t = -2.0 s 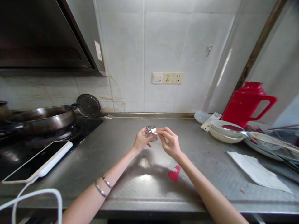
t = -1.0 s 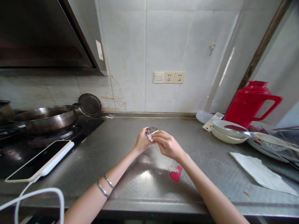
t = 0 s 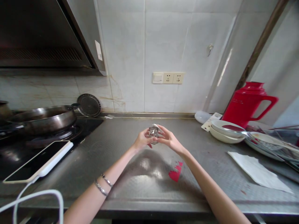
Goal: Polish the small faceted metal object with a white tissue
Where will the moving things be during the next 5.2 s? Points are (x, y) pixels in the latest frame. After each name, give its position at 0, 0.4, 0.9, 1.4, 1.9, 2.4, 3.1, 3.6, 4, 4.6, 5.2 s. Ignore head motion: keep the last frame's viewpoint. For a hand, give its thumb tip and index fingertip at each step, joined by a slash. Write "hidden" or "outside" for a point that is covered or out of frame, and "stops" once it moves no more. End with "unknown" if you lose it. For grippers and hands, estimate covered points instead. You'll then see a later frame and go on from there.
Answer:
small faceted metal object: (154, 133) (154, 134) (155, 135) (155, 138) (155, 139) (151, 136) (152, 136) (152, 135) (154, 140) (153, 136) (152, 137)
small white tissue: (156, 126) (156, 127) (158, 128) (158, 129) (156, 130) (149, 133) (153, 129) (154, 132) (151, 133) (154, 131) (151, 133)
left hand: (158, 139)/(157, 130) (157, 139)/(158, 132) (161, 150)/(153, 124) (161, 149)/(155, 129) (159, 150)/(155, 130) (159, 145)/(151, 129) (160, 145)/(153, 130) (159, 145)/(152, 130) (162, 148)/(159, 134) (160, 144)/(154, 131) (159, 144)/(156, 135)
right hand: (156, 139)/(154, 126) (153, 145)/(154, 126) (153, 140)/(154, 128) (160, 129)/(156, 131) (158, 132)/(154, 131) (155, 137)/(147, 134) (158, 134)/(152, 130) (159, 136)/(153, 133) (157, 137)/(149, 133) (159, 135)/(153, 131) (157, 138)/(150, 134)

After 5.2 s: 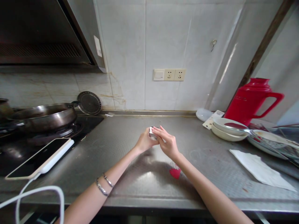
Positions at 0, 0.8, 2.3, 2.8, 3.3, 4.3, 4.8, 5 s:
small white tissue: (151, 131) (159, 125) (157, 123) (159, 125) (158, 124) (155, 129) (153, 133) (161, 126)
left hand: (160, 141)/(157, 133) (160, 141)/(153, 128) (160, 145)/(153, 121) (161, 144)/(154, 125) (162, 144)/(155, 126) (159, 145)/(157, 130) (159, 144)/(156, 128) (161, 142)/(153, 127)
right hand: (158, 135)/(151, 131) (163, 129)/(158, 125) (156, 130)/(156, 125) (161, 127)/(158, 128) (162, 126)/(158, 125) (159, 134)/(153, 132) (159, 135)/(153, 135) (165, 127)/(160, 127)

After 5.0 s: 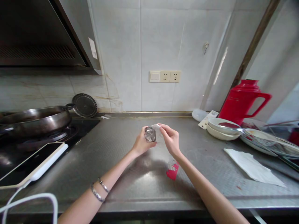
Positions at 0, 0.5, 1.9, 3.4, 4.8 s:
small white tissue: (156, 127) (149, 131) (150, 132) (153, 127) (155, 128)
left hand: (157, 143)/(150, 128) (158, 143)/(152, 130) (155, 137)/(147, 130) (159, 141)/(152, 128) (158, 147)/(152, 126)
right hand: (161, 129)/(156, 128) (154, 134)/(148, 132) (157, 135)/(150, 134) (155, 130)/(152, 127) (155, 128)/(152, 129)

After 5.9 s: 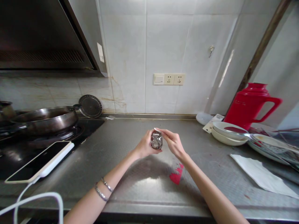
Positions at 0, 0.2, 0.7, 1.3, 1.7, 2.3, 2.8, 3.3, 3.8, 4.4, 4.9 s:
small faceted metal object: (156, 141) (157, 141) (157, 141) (154, 140) (153, 134) (154, 136) (154, 136) (155, 136) (156, 137) (154, 138) (150, 135)
small white tissue: (156, 129) (155, 132) (154, 132) (152, 134) (151, 139) (162, 128) (155, 129) (155, 130) (157, 129) (152, 132) (150, 135)
left hand: (161, 152)/(157, 130) (161, 152)/(158, 132) (163, 151)/(159, 132) (160, 148)/(156, 133) (159, 145)/(152, 131) (162, 146)/(155, 131) (163, 145)/(157, 135) (163, 143)/(158, 133) (164, 147)/(158, 137) (161, 145)/(159, 138) (161, 142)/(159, 136)
right hand: (162, 133)/(156, 130) (161, 135)/(155, 132) (162, 136)/(154, 132) (161, 142)/(151, 137) (159, 144)/(150, 141) (167, 128)/(163, 124) (161, 134)/(155, 130) (163, 135)/(156, 132) (162, 132)/(157, 129) (160, 139)/(151, 135) (159, 141)/(150, 136)

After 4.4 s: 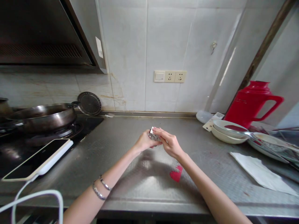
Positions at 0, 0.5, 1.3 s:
small white tissue: (152, 130) (151, 133) (162, 128)
left hand: (162, 143)/(160, 136) (161, 140)/(159, 134) (160, 142)/(154, 131)
right hand: (160, 137)/(151, 133) (160, 139)/(151, 134) (168, 127)/(164, 126)

